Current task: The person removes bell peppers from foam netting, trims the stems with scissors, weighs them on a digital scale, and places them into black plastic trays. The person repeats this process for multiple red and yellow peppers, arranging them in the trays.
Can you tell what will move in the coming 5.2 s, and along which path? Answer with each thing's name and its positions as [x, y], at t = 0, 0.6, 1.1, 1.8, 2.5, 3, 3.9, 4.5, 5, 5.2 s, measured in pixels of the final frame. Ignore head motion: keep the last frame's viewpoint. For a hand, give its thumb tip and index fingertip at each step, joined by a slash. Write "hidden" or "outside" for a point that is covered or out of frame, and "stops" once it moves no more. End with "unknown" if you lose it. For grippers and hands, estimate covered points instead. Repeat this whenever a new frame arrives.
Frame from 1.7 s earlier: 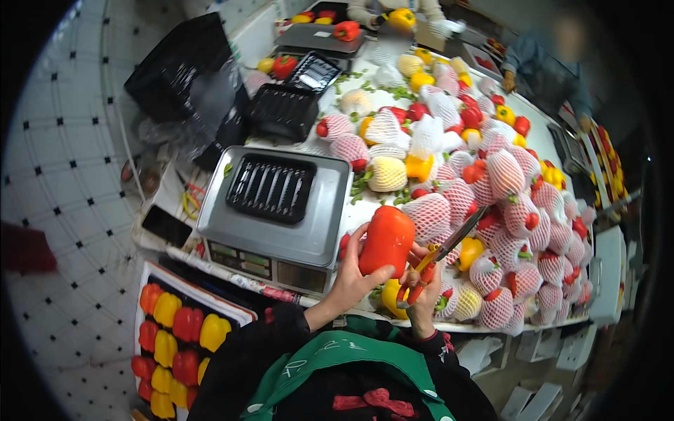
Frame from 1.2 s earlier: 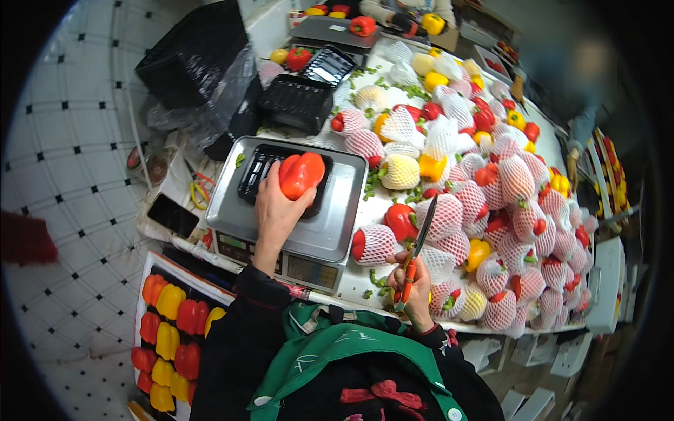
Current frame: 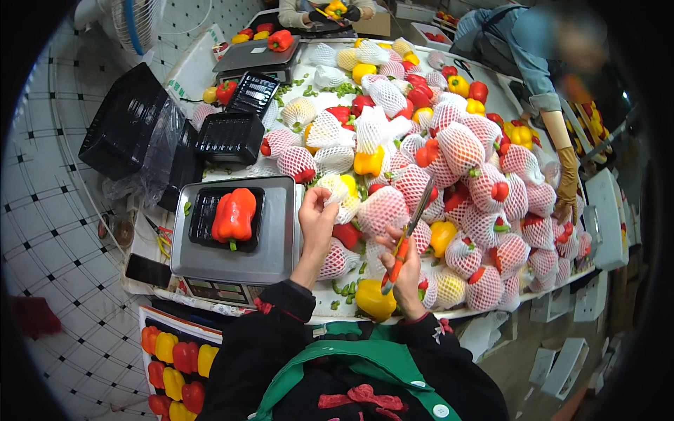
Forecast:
orange and yellow scissors: [408, 236] [441, 250] [451, 241] [387, 274] [379, 269] [430, 244] [402, 244] [437, 226] [404, 238] [404, 241]
yellow bell pepper: [339, 197] [396, 261] [401, 249] [324, 233] [317, 242] [208, 203] [207, 212] stops
white foam net: [333, 196] [381, 272] [380, 259] stops
left hand: [336, 204]/[329, 195] [358, 296]/[357, 294] [376, 275]/[376, 227] [288, 229]/[327, 221] [290, 244]/[324, 231] [212, 208]/[204, 200] [330, 318]/[330, 323] [329, 325]/[329, 323] [250, 279]/[250, 276] [163, 239]/[170, 242]
right hand: [384, 252]/[392, 231] [423, 270]/[399, 246] [407, 265]/[426, 232] [378, 286]/[405, 264] [374, 280]/[394, 270] [414, 253]/[423, 251] [397, 257]/[410, 246] [432, 247]/[442, 229] [410, 261]/[422, 239] [420, 263]/[430, 244]

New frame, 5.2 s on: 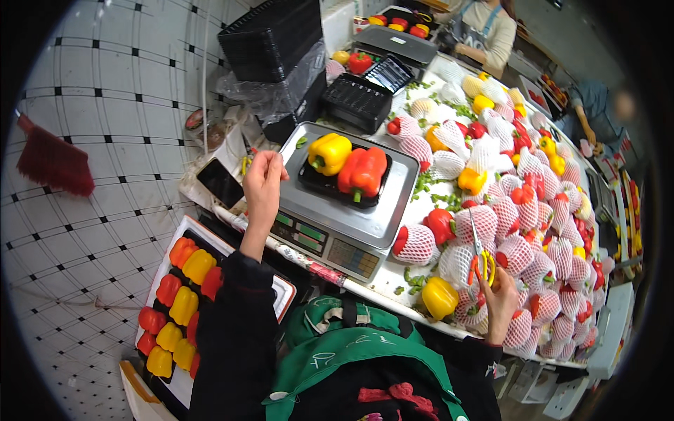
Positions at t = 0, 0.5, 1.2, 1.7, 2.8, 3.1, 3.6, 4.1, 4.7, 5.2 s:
orange-red bell pepper: [362, 172] [362, 172] [362, 172] [373, 172] [283, 347] [235, 393] [212, 399] [206, 393] [203, 395] hidden
yellow bell pepper: [330, 154] [330, 151] [327, 151] [340, 150] [251, 353] [209, 395] [189, 383] [180, 377] [180, 377] hidden
black plastic tray: [343, 175] [343, 175] [343, 175] [353, 182] [277, 358] [231, 399] [202, 394] [195, 387] [193, 387] hidden
white foam box lid: hidden hidden hidden outside outside outside outside outside [159, 412] [172, 365]
left hand: [281, 155]/[284, 161] [332, 169]/[324, 159] [382, 214]/[391, 206] [356, 159]/[333, 144] [259, 357]/[238, 344] [208, 397]/[199, 390] [181, 381]/[178, 376] [173, 407]/[159, 409] outside [217, 383]/[194, 371]
right hand: [484, 280]/[497, 267] [389, 236]/[391, 226] [478, 188]/[486, 172] [387, 180]/[401, 161] [307, 348]/[290, 305] [253, 397]/[235, 365] [232, 410]/[225, 380] [220, 401]/[220, 372] [242, 401]/[238, 397] [274, 373]/[266, 373]

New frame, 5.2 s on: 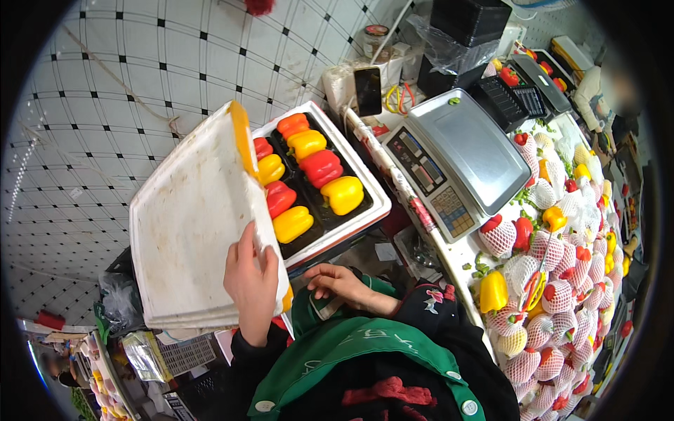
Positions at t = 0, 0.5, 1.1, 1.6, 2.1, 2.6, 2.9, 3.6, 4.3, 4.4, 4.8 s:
orange and yellow scissors: [537, 279] [537, 279] [528, 276] [535, 305] [529, 275] [526, 294] [570, 300] [541, 290] [529, 288] [524, 291] [521, 288]
white foam box lid: [200, 226] [234, 172] stops
red bell pepper: [522, 234] [522, 234] [516, 233] [531, 230] [533, 225] [538, 234] [557, 256] [522, 277] [506, 271] [502, 274] [496, 272]
left hand: [267, 251]/[252, 225] [415, 195]/[401, 168] [507, 249]/[525, 227] [525, 244]/[536, 210] [536, 224]/[523, 212] [541, 242]/[532, 217] [565, 255]/[554, 242] [487, 110]/[486, 112] stops
right hand: [316, 280]/[306, 276] [398, 275]/[388, 268] [518, 301]/[533, 293] [522, 304]/[530, 310] [517, 285]/[538, 281] [520, 294]/[527, 302] [557, 302]/[561, 280] [528, 296]/[523, 274] [514, 287]/[511, 270] [506, 288]/[507, 276] [500, 286]/[507, 278]

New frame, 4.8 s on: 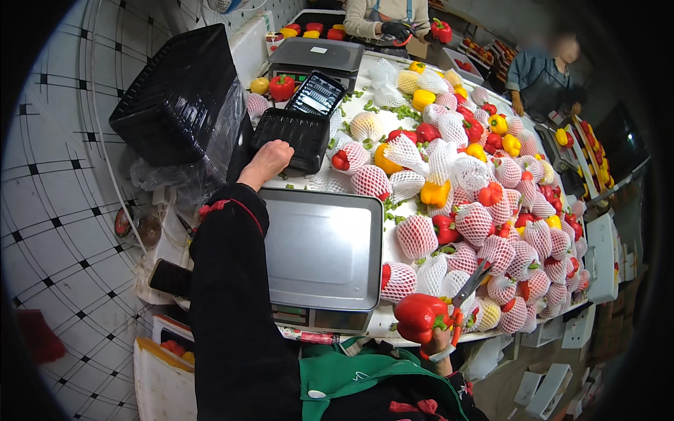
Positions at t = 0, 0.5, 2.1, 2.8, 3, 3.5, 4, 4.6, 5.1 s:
orange and yellow scissors: [456, 304] [436, 238] [466, 268] [463, 253] [488, 259] [467, 277] [448, 254] [456, 253] [496, 293]
red bell pepper: [422, 317] [397, 258] [348, 262] stops
black plastic tray: [290, 138] [324, 224] [326, 252] stops
orange-yellow bell pepper: [435, 193] [435, 193] [422, 187] [474, 214] [385, 219] [303, 241] [300, 251] stops
left hand: [285, 155]/[286, 156] [321, 258]/[323, 257] [430, 191]/[408, 175] [465, 206]/[448, 190] [383, 214]/[339, 195] [313, 231]/[278, 216] [486, 325]/[491, 327] [446, 346]/[451, 341] [393, 288]/[414, 268]
right hand: [435, 331]/[437, 301] [393, 269]/[410, 241] [450, 274]/[455, 265] [450, 267]/[457, 246] [471, 272]/[471, 249] [451, 288]/[449, 271] [455, 277]/[463, 261] [455, 275]/[467, 259] [480, 298]/[489, 289]

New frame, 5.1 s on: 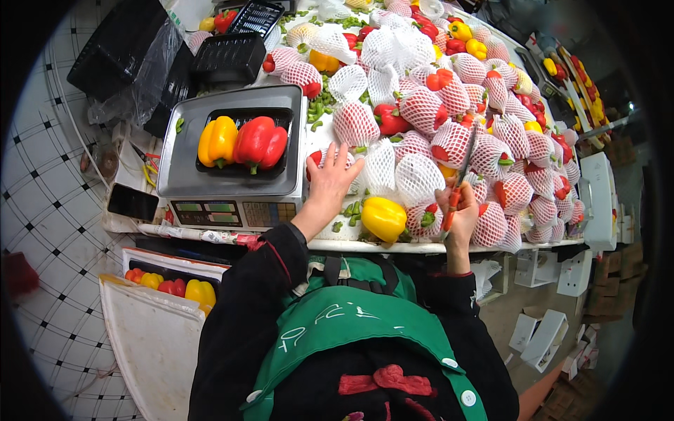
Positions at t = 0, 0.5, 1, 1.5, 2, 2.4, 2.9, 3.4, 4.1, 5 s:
orange and yellow scissors: [457, 187] [414, 171] [428, 162] [459, 169] [419, 191] [396, 192] [398, 200] [420, 167] [424, 173] [424, 173]
red bell pepper: [260, 143] [260, 143] [260, 143] [260, 143] [260, 143] [260, 143] [260, 143] [260, 143] [260, 145] [345, 167]
large red bell pepper: [329, 168] [373, 158] [407, 188] [418, 185] [355, 146] [348, 153] [354, 158] [336, 152] [160, 191] [256, 133]
white foam net: [333, 168] [366, 158] [398, 180] [362, 83] stops
left hand: [337, 185]/[357, 160] [358, 144]/[355, 140] [408, 128]/[406, 153] [379, 133]/[387, 167] [315, 138]/[354, 137] [309, 148]/[342, 139] [316, 148]/[350, 141] [328, 160]/[311, 138] [143, 203]/[153, 186] [284, 145]/[249, 118]
right hand: [436, 191]/[448, 182] [396, 181]/[407, 167] [445, 191]/[416, 166] [446, 202]/[419, 167] [400, 216]/[432, 178] [386, 214]/[413, 187] [386, 222]/[412, 205] [421, 188]/[437, 182] [281, 164]/[275, 121] [346, 187]/[341, 138]

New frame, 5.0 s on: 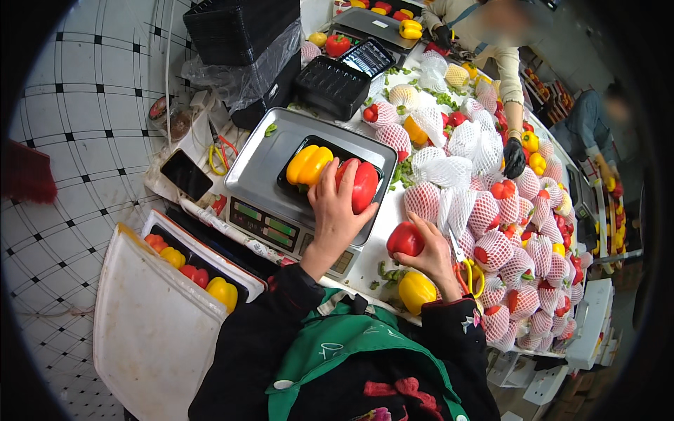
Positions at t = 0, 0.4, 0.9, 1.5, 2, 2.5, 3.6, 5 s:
large red bell pepper: [357, 185] [353, 187] [351, 188] [358, 182] [457, 356] [392, 397] hidden hidden
left hand: [368, 202]/[352, 166] [248, 201]/[246, 197] [294, 219]/[311, 236] [397, 264]/[397, 264] [424, 294]/[430, 293] [437, 331]/[436, 331] [429, 378]/[437, 379] [446, 299]/[440, 308]
right hand: [399, 257]/[412, 214] [391, 259]/[399, 224] [363, 214]/[377, 172] [361, 207]/[376, 157] [445, 353]/[445, 338] [390, 394]/[383, 387] [383, 417]/[378, 414] [523, 257]/[536, 232]

